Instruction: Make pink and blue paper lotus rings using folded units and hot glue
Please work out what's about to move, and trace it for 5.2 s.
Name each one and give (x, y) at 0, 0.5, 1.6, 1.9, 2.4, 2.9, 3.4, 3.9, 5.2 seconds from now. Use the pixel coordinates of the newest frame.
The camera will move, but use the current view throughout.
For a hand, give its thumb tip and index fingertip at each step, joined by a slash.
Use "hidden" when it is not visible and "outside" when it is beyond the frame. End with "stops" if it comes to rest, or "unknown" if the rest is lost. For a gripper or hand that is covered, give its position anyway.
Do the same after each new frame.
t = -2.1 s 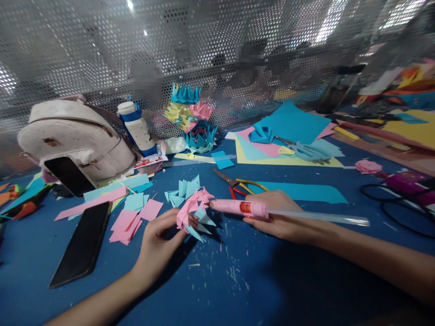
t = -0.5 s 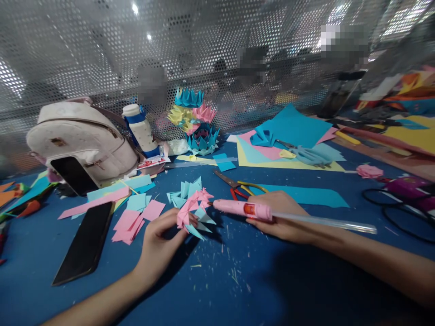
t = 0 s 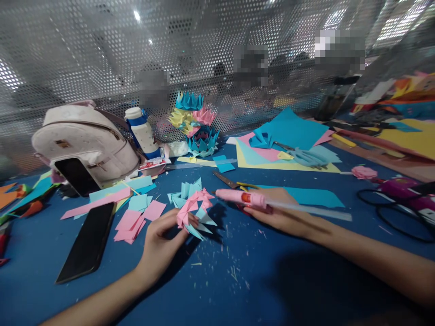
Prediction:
pink and blue paper lotus ring: (196, 213) (195, 211) (219, 260) (217, 257) (211, 243) (203, 218) (200, 215) stops
pink hot glue gun: (245, 198) (295, 148) (302, 176) stops
light blue folded paper unit: hidden hidden (194, 191) (192, 194) (194, 187) (224, 196) (225, 199) (227, 201) (224, 207)
left hand: (192, 224)/(197, 229) (191, 224)/(195, 229) (211, 269)/(217, 273) (206, 262)/(213, 275) (203, 250)/(208, 260) (198, 233)/(200, 238) (196, 232)/(198, 234) stops
right hand: (245, 207)/(245, 208) (285, 156)/(287, 167) (209, 192)/(203, 187) (190, 199)/(189, 190) (197, 193)/(196, 194) (223, 191)/(219, 189) (226, 191)/(223, 192) (227, 194)/(226, 193) (229, 209)/(226, 206)

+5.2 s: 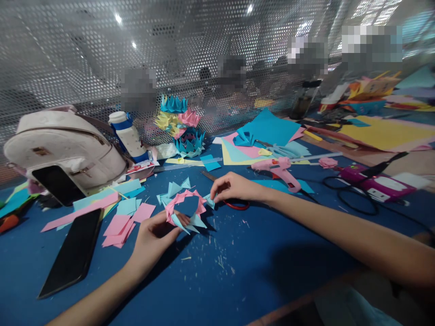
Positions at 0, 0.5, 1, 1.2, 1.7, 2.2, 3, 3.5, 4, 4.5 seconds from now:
pink and blue paper lotus ring: (186, 209) (186, 209) (187, 210) (186, 211) (183, 206) (183, 206) (192, 222) (196, 224) (195, 227) (198, 228)
light blue folded paper unit: (210, 201) (211, 204) (209, 198) (197, 211) (194, 207) hidden hidden hidden hidden hidden
left hand: (184, 226)/(187, 227) (183, 227)/(186, 228) (187, 224)/(189, 225) (188, 224)/(191, 224) (185, 221)/(189, 219) (185, 221)/(188, 217) (187, 229)/(190, 236) (188, 234)/(191, 244) (188, 241)/(194, 244) (188, 240)/(192, 243)
right hand: (214, 202)/(212, 200) (214, 205)/(214, 203) (210, 199)/(212, 196) (204, 204)/(202, 207) (194, 210)/(190, 209) (192, 206)/(192, 205) (203, 217)/(212, 218) stops

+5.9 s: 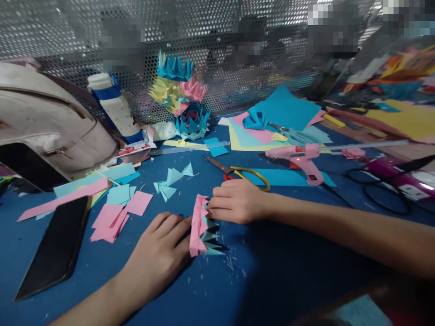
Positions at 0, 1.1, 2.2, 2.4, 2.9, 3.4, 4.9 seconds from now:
left hand: (194, 239)/(197, 238) (192, 239)/(199, 239) (193, 241)/(202, 242) (194, 242)/(196, 247) (195, 243)/(203, 241) (195, 243)/(204, 237) (191, 253)/(197, 251)
right hand: (209, 212)/(216, 211) (216, 219)/(215, 213) (215, 222)/(213, 217) (216, 225)/(216, 217) (217, 218)/(225, 215) (211, 216)/(208, 208) (214, 215)/(213, 214)

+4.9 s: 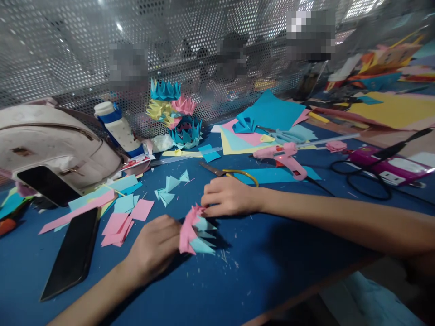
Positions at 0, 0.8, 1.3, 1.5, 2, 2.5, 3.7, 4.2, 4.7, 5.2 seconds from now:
pink and blue paper lotus ring: (196, 230) (203, 236) (203, 235) (203, 236) (201, 236) stops
red and yellow handled scissors: (228, 174) (228, 174) (228, 174) (228, 174) (229, 176) (288, 211) (236, 218) (238, 221) (242, 219) (240, 215)
left hand: (183, 243)/(191, 244) (189, 253)/(200, 241) (191, 251)/(200, 244) (191, 251)/(199, 245) (190, 248)/(193, 251) (190, 249)/(191, 254) (190, 247)/(193, 251) (190, 247)/(193, 250) (191, 247)/(195, 249) (190, 247)/(192, 253)
right hand: (205, 213)/(205, 212) (203, 212)/(211, 214) (202, 217)/(211, 216) (210, 214)/(211, 216) (237, 184)/(244, 180) (315, 226)/(309, 209) (256, 218)/(230, 220) (259, 222)/(231, 222) (265, 213)/(236, 219) (263, 213)/(235, 217)

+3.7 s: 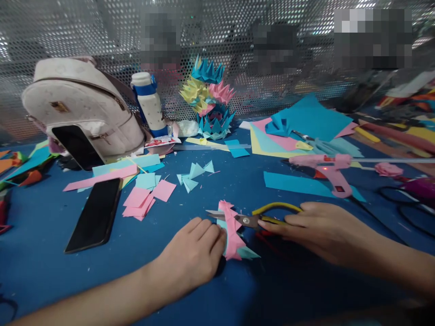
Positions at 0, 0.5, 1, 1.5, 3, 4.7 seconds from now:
pink and blue paper lotus ring: (231, 232) (232, 232) (232, 232) (231, 230) (230, 232) (225, 210)
red and yellow handled scissors: (260, 222) (261, 225) (266, 224) (265, 220) (270, 224) (313, 214)
left hand: (221, 241)/(221, 246) (221, 242)/(221, 245) (222, 242)/(222, 244) (222, 242)/(218, 248) (224, 242)/(217, 253) (217, 223)/(221, 227)
right hand: (291, 228)/(261, 224) (293, 233)/(262, 226) (302, 226)/(268, 224) (301, 225)/(269, 222) (302, 226)/(271, 222) (362, 231)/(324, 217)

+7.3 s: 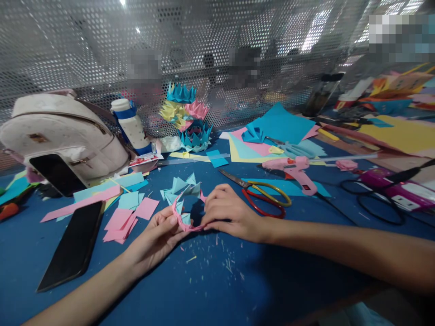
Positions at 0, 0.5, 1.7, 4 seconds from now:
pink and blue paper lotus ring: (190, 208) (189, 213) (187, 214) (182, 215)
left hand: (179, 217)/(185, 208) (170, 210)/(176, 205) (174, 218)/(176, 214) (182, 226)/(186, 228)

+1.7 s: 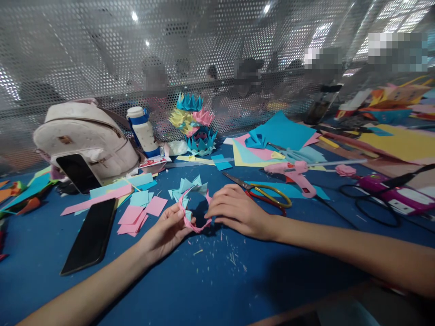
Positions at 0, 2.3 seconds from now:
left hand: (185, 211)/(185, 209) (190, 220)/(194, 223)

